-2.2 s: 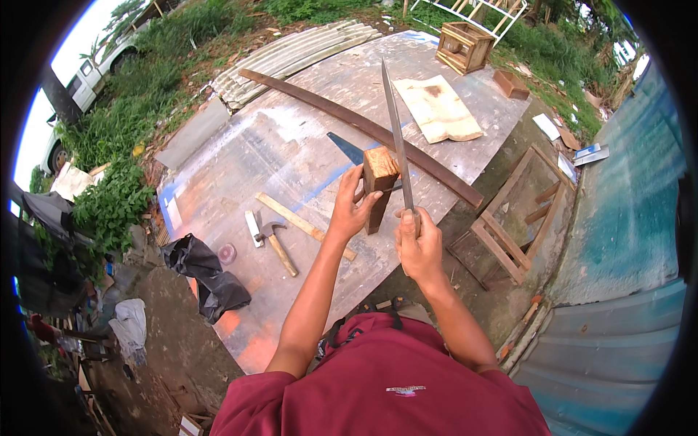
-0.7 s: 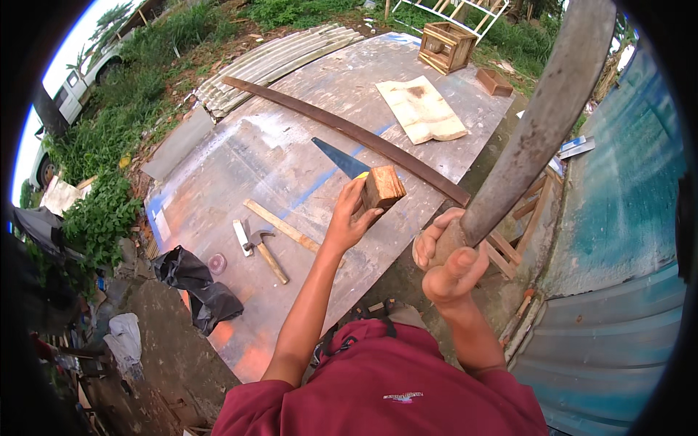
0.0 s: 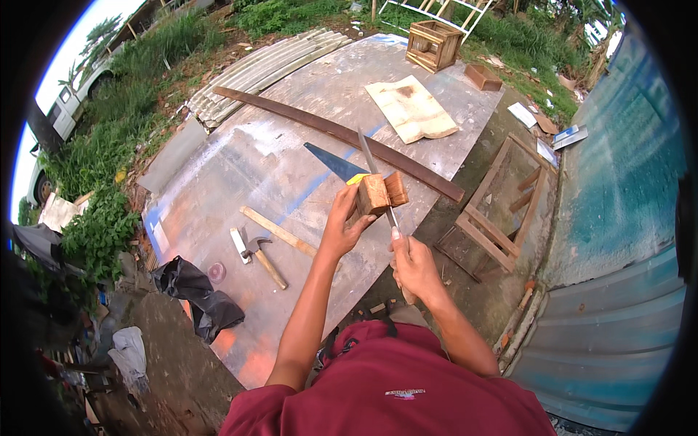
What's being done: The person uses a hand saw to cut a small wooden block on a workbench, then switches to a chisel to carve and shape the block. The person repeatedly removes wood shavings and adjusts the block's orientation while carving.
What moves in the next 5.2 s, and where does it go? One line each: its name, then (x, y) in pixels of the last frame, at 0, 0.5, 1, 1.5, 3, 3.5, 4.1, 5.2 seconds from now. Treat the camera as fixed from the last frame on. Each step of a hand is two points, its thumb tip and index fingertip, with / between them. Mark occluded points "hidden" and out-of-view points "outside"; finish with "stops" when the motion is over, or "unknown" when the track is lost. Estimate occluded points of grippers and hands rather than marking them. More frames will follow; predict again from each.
long machete with wooden handle: (385, 202) (359, 196) (332, 180) (351, 183) (447, 145) (378, 140) (364, 178) (383, 154)
short dark wooden beam: (376, 196) (328, 215) (331, 212) (346, 203) (354, 196) (351, 190) (355, 188) (349, 196)
left hand: (373, 218)/(359, 183) (325, 229)/(298, 194) (332, 226)/(308, 191) (350, 217)/(330, 184) (357, 203)/(338, 173) (354, 198)/(335, 169) (359, 197)/(340, 167) (352, 210)/(332, 178)
right hand: (394, 235)/(395, 251) (370, 250)/(364, 264) (355, 258)/(355, 260) (370, 238)/(365, 259) (403, 243)/(394, 238) (388, 226)/(383, 235) (379, 217)/(380, 245) (391, 230)/(377, 243)

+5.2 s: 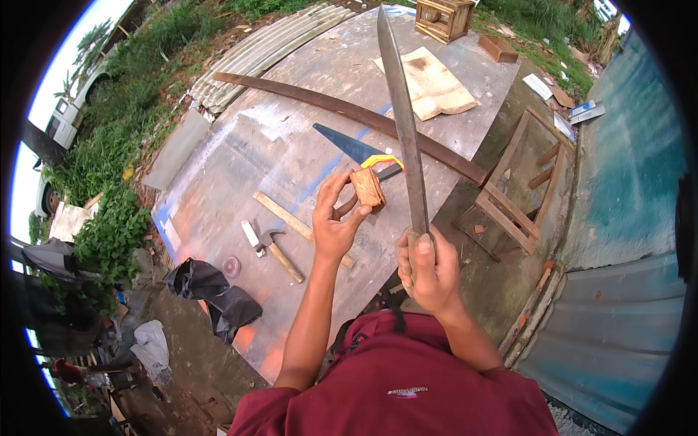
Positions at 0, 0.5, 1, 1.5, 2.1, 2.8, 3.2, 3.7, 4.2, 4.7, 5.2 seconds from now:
long machete with wooden handle: (409, 147) (380, 182) (380, 180) (457, 155) (455, 153) (422, 152) (402, 186) (391, 184) (391, 187) (518, 173) (418, 162)
short dark wooden beam: (369, 191) (369, 194) (373, 193) (377, 187) (374, 188) (381, 191) (384, 190) (382, 203) (385, 208) (382, 192) (371, 188)
left hand: (373, 207)/(349, 171) (376, 211)/(351, 174) (379, 210)/(355, 174) (382, 202)/(361, 168) (379, 203)/(354, 168) (386, 207)/(364, 170) (390, 206)/(368, 169) (388, 224)/(367, 186) (389, 224)/(371, 187) (386, 208)/(365, 171) (372, 202)/(352, 169)
right hand: (419, 239)/(402, 248) (407, 232)/(398, 257) (394, 240)/(396, 254) (430, 248)/(420, 248) (425, 256)/(415, 250) (424, 246)/(417, 252) (423, 226)/(413, 257) (410, 248)/(398, 264) (401, 246)/(401, 256) (460, 267)/(430, 257) (437, 227)/(409, 252)

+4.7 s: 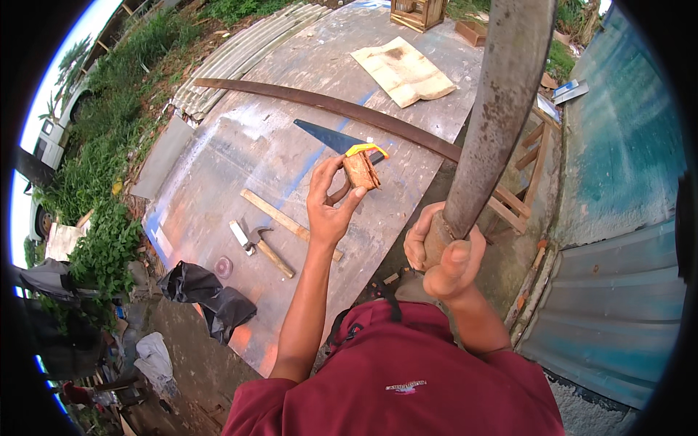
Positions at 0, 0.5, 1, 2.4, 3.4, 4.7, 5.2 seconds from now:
long machete with wooden handle: (491, 136) (391, 138) (368, 172) (344, 181) (385, 199) (386, 123) (369, 139)
short dark wooden beam: (361, 174) (350, 171) (349, 174) (334, 191) (300, 200) (356, 157) (363, 160)
left hand: (366, 190)/(342, 155) (352, 184)/(330, 154) (353, 192)/(330, 160) (328, 212)/(309, 187) (244, 216)/(241, 197) (345, 148)/(337, 144) (356, 161)/(347, 154)
right hand: (440, 233)/(411, 230) (415, 199)/(391, 229) (388, 210)/(381, 241) (371, 239)/(372, 249) (396, 257)/(401, 258) (401, 193)/(403, 185) (393, 201)/(399, 193)

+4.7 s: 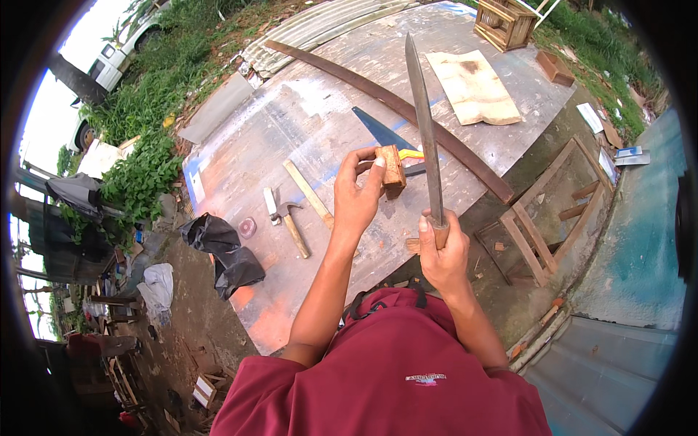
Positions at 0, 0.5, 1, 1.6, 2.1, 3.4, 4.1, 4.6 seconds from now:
long machete with wooden handle: (429, 147) (407, 159) (399, 181) (411, 166) (376, 162) (372, 189) (356, 200) (359, 203)
short dark wooden beam: (390, 172) (397, 177) (384, 189) (386, 201) (369, 195) (368, 199) (361, 198) (364, 209)
left hand: (381, 161)/(377, 153) (389, 176)/(383, 166) (375, 188)/(371, 174) (373, 202)/(368, 191) (348, 197)/(343, 185) (343, 206)/(338, 194) (333, 202)/(329, 195) (342, 212)/(337, 204)
right hand: (421, 223)/(428, 214) (410, 229)/(420, 221) (398, 239)/(404, 236) (407, 247)/(416, 237) (388, 251)/(401, 236) (386, 256)/(400, 244) (377, 256)/(390, 249) (381, 264)/(391, 256)

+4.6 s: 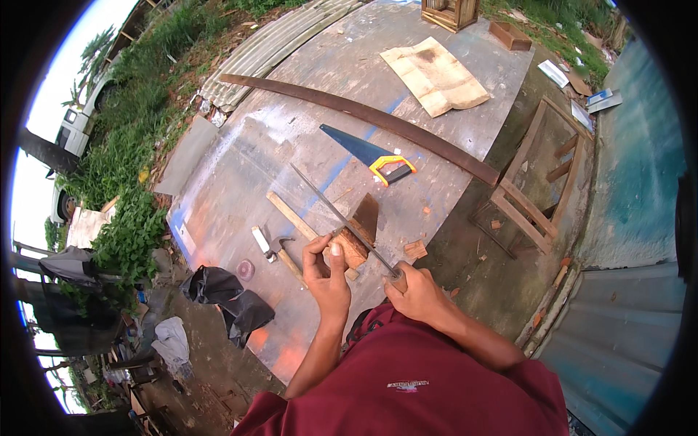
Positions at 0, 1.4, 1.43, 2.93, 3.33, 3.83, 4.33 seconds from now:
long machete with wooden handle: (349, 227) (345, 192) (347, 179) (424, 215) (439, 215) (443, 205) (390, 160)
short dark wooden beam: (356, 234) (362, 230) (361, 227) (308, 215) (323, 221) (343, 192) (348, 176)
left hand: (335, 243)/(328, 236) (342, 234)/(335, 238) (342, 233)/(336, 236) (229, 224)/(246, 210) (232, 213)/(271, 214) (281, 171)/(312, 152) (312, 144)/(310, 142)
right hand: (386, 283)/(394, 271) (404, 281)/(413, 270) (404, 281)/(414, 270) (436, 258)/(443, 267) (446, 252)/(453, 262) (447, 246)/(453, 256) (401, 229)/(410, 230)

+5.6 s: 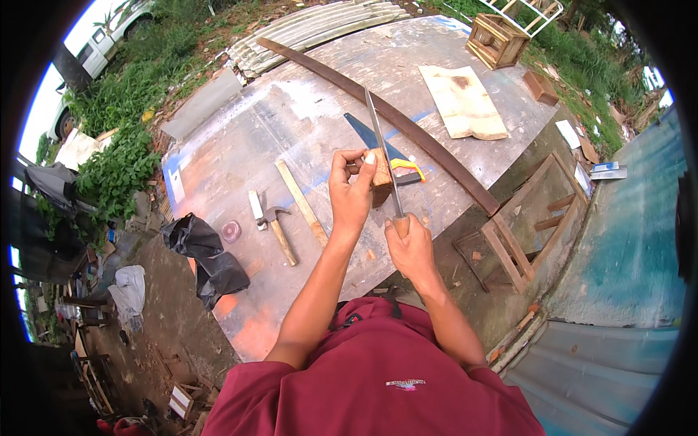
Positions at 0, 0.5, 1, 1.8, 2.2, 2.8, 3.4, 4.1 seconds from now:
long machete with wooden handle: (387, 169) (388, 156) (378, 156) (391, 152) (483, 157) (391, 156) (382, 167) (373, 162)
left hand: (371, 157)/(364, 155) (370, 153)/(362, 151) (360, 153)/(355, 153) (374, 157)/(370, 155) (371, 158)/(367, 155) (374, 162)/(370, 159) (362, 170)/(359, 167) (347, 171)/(345, 169)
right hand: (388, 220)/(397, 226) (387, 223)/(394, 227) (378, 226)/(387, 230) (383, 222)/(392, 225) (393, 230)/(401, 232) (388, 223)/(394, 227) (379, 238)/(387, 241) (372, 248)/(382, 240)

